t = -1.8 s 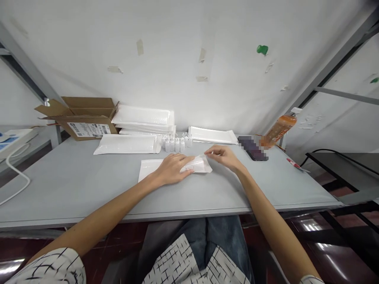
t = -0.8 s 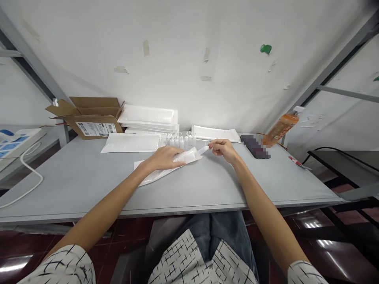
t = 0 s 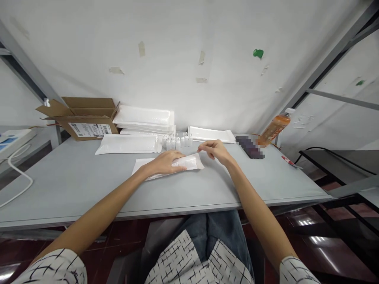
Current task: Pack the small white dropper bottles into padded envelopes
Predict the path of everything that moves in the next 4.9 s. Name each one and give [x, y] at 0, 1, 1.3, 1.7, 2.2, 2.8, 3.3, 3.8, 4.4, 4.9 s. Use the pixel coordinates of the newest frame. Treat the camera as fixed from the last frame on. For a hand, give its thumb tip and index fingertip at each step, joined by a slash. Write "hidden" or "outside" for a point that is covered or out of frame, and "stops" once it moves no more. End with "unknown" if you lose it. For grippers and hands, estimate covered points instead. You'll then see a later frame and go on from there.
white padded envelope: [168, 166] [169, 166] [169, 166] [173, 163] [190, 157] [166, 145] [124, 142] [130, 141] stops
left hand: [187, 168]/[188, 160] [188, 168]/[189, 159] [188, 172]/[189, 161] [189, 165]/[190, 156] [194, 177]/[195, 144] [160, 154]/[169, 132] [119, 144]/[127, 134] [140, 150]/[135, 134] [142, 145]/[141, 139] [147, 142]/[151, 139]
right hand: [200, 147]/[199, 150] [205, 153]/[205, 155] [195, 169]/[196, 172] [203, 149]/[205, 155] [210, 141]/[214, 149] [219, 136]/[209, 153] [217, 140]/[211, 153] [217, 141]/[215, 134] [221, 135]/[218, 137] [230, 142]/[225, 145]

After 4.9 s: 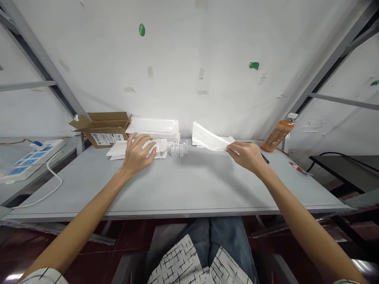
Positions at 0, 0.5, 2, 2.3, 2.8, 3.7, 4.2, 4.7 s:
white padded envelope: [213, 139] [185, 175] [176, 174] [176, 174] [176, 174] [176, 170] stops
small white dropper bottle: hidden hidden hidden [173, 152] [197, 150] [218, 159] [218, 156] [225, 155]
small white dropper bottle: hidden hidden hidden hidden [197, 147] [217, 153] [219, 151] [222, 153]
small white dropper bottle: hidden hidden hidden hidden [193, 149] [212, 155] [212, 151] [212, 151]
left hand: [153, 148]/[157, 145] [155, 138]/[157, 137] [192, 188]/[192, 173] [192, 189]/[192, 173] [192, 187]/[191, 174] [192, 182]/[193, 166] [192, 176]/[193, 166] [193, 173]/[193, 163]
right hand: [230, 148]/[226, 150] [203, 175]/[202, 180] [173, 148]/[174, 145] [175, 146]/[176, 149] [201, 145]/[200, 148] [222, 153]/[221, 156] [226, 152]/[224, 149] [232, 148]/[232, 146]

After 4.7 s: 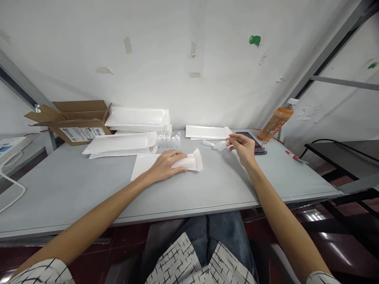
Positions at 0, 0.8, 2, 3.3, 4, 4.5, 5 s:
small white dropper bottle: [221, 148] [224, 148] [198, 162] hidden hidden hidden hidden
small white dropper bottle: [218, 145] [219, 144] [215, 142] [217, 143] [198, 155] hidden hidden
right hand: [229, 139]/[229, 137] [228, 140]/[226, 142] [198, 164]/[196, 165] [219, 138]/[218, 138] [200, 152]/[200, 153] [196, 164]/[195, 166] [214, 148]/[211, 145]

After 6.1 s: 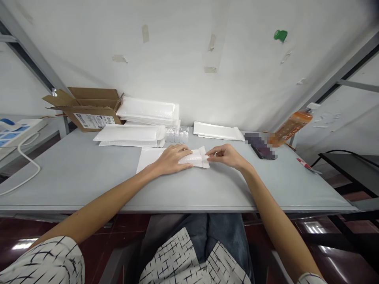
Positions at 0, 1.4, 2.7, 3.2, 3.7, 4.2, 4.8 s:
white padded envelope: [172, 159] [172, 160] [172, 159] [171, 147] [123, 128] [123, 131] [120, 131]
left hand: [193, 165]/[193, 154] [192, 166]/[194, 157] [193, 167]/[197, 155] [177, 155]/[186, 141] [138, 129]/[140, 119] [149, 134]/[146, 122] [155, 140]/[156, 132]
right hand: [207, 159]/[206, 158] [203, 170]/[202, 167] [201, 164]/[200, 166] [218, 147]/[220, 155] [218, 146]/[220, 155] [223, 137]/[222, 130] [225, 135]/[221, 135]

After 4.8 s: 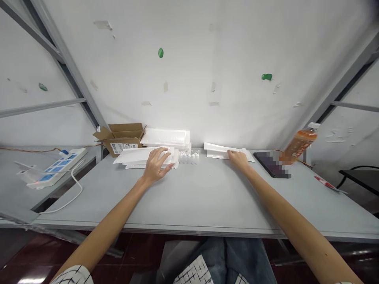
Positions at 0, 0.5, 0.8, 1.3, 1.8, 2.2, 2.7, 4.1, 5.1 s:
white padded envelope: [228, 151] [216, 170] [210, 190] [206, 188] [199, 198] [195, 197] [198, 189] [178, 180] [178, 179]
small white dropper bottle: hidden hidden hidden [198, 158] [200, 157] [221, 166] [227, 171] hidden hidden
small white dropper bottle: hidden hidden hidden hidden hidden [197, 157] [197, 157] [202, 159] [208, 173]
left hand: [172, 162]/[172, 155] [167, 153]/[169, 149] [194, 169]/[194, 170] [198, 200]/[202, 185] [206, 210]/[212, 183] [209, 200]/[206, 181] [223, 200]/[215, 177] [194, 185]/[204, 171] [194, 183]/[203, 169]
right hand: [234, 155]/[230, 155] [234, 175]/[227, 178] [207, 187]/[212, 191] [199, 153]/[198, 153] [201, 151]/[199, 153] [227, 158]/[228, 161] [231, 165]/[232, 168] [204, 156]/[205, 157] [212, 172]/[212, 174]

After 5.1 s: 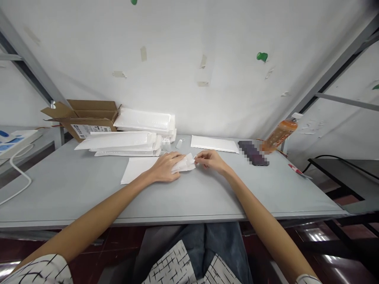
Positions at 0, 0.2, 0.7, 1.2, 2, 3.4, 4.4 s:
white padded envelope: [158, 168] [157, 168] [154, 171] [137, 174] [169, 165] stops
small white dropper bottle: hidden hidden hidden [166, 157] [209, 155] [200, 164] hidden
left hand: [177, 172]/[187, 157] [177, 172]/[186, 158] [173, 176]/[185, 164] [155, 180]/[169, 167] [188, 169]/[196, 157] [189, 171]/[193, 160] [190, 178]/[195, 159]
right hand: [196, 160]/[195, 162] [189, 167]/[189, 169] [197, 157]/[196, 160] [172, 159]/[172, 158] [210, 156]/[213, 155] [203, 164]/[200, 165] [200, 170]/[199, 170]

